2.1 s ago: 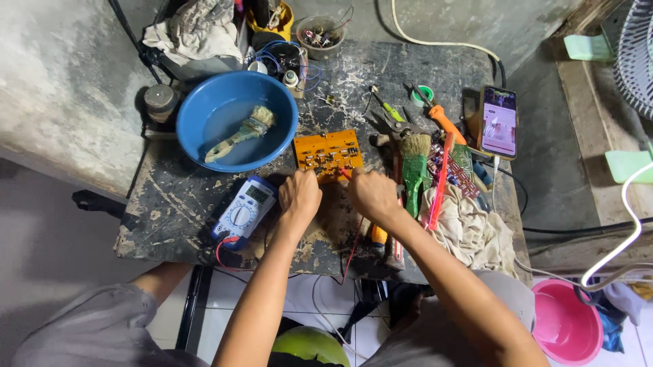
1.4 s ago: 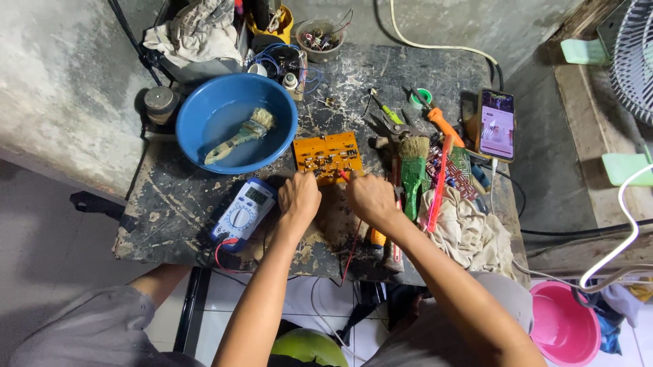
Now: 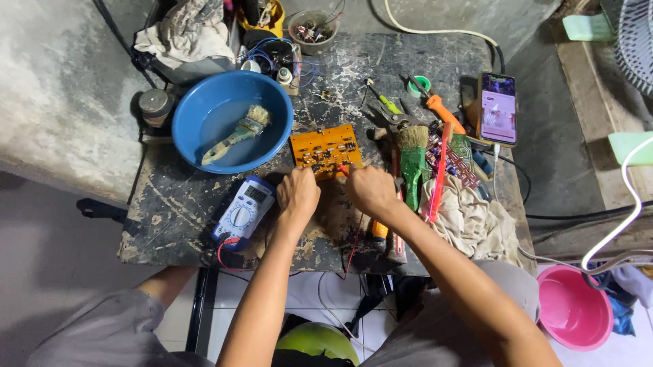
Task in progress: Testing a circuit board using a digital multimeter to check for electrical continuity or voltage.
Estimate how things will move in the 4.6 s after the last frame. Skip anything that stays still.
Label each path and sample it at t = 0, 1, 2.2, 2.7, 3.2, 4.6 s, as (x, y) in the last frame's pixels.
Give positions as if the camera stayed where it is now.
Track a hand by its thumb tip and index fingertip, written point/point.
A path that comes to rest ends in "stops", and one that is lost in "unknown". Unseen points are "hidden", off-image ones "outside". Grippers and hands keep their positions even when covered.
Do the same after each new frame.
left hand: (320, 182)/(299, 170) (317, 185)/(301, 174) (312, 187)/(308, 181) stops
right hand: (349, 186)/(353, 179) (352, 181)/(356, 180) (365, 181)/(370, 184) (363, 179)/(365, 182) (352, 180)/(356, 181) (356, 178)/(361, 180)

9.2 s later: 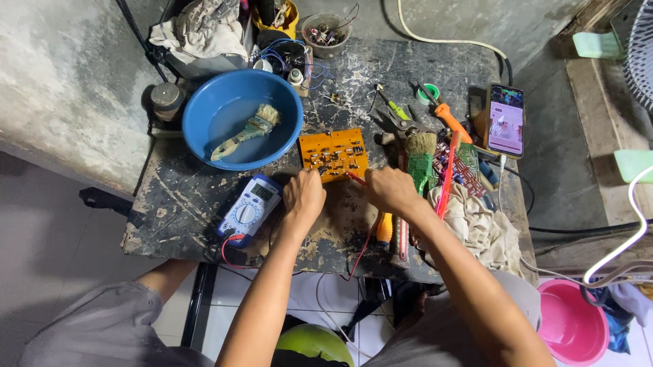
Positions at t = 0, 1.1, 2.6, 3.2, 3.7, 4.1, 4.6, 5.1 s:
right hand: (368, 192)/(373, 194) (369, 187)/(373, 190) (374, 188)/(381, 188) (371, 189)/(376, 190) (382, 183)/(382, 184) (370, 180)/(372, 180) (363, 181)/(365, 180) (369, 178)/(375, 176)

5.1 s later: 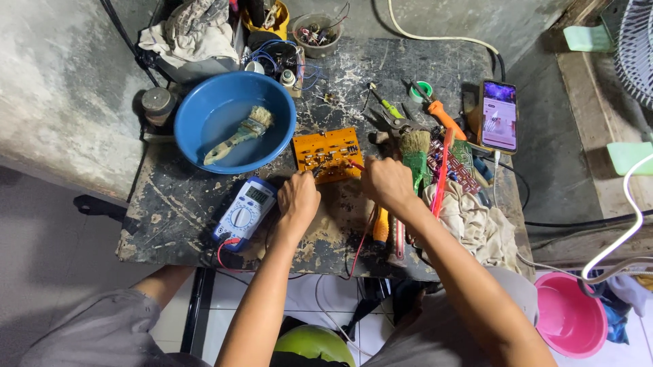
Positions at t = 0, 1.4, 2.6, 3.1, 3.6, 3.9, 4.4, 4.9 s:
red multimeter probe: (357, 166) (355, 173) (340, 184) (342, 181) (342, 180) (341, 180) (339, 183) (343, 180)
black multimeter probe: (315, 172) (311, 181) (318, 188) (316, 184) (321, 183) (318, 183) (318, 183) (313, 176)
left hand: (308, 191)/(307, 183) (304, 195)/(306, 193) (314, 205)/(315, 199) (313, 202)/(315, 193) (321, 202)/(323, 194) (315, 203)/(318, 195) (319, 203)/(320, 196) (311, 192)/(311, 186)
right hand: (364, 177)/(370, 175) (366, 182)/(371, 186) (352, 202)/(355, 195) (351, 198)/(354, 189) (353, 198)/(356, 189) (351, 198)/(356, 190) (348, 202)/(352, 197) (353, 192)/(358, 189)

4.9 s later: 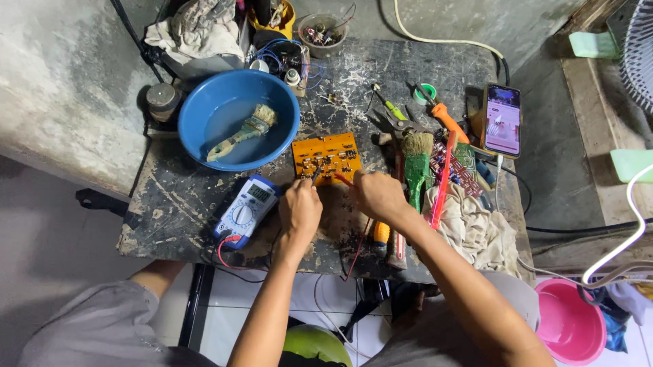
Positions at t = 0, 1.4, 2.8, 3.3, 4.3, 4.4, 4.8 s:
red multimeter probe: (345, 180) (350, 177) (355, 171) (351, 174) stops
left hand: (313, 191)/(313, 186) (303, 184)/(304, 182) (311, 183)/(301, 175) (307, 185)/(303, 176) (312, 190)/(303, 182) stops
right hand: (355, 193)/(359, 190) (361, 186)/(361, 179) (362, 184)/(365, 178) (365, 188)/(362, 184) (369, 190)/(363, 182) (366, 193)/(362, 188) (365, 181)/(363, 181)

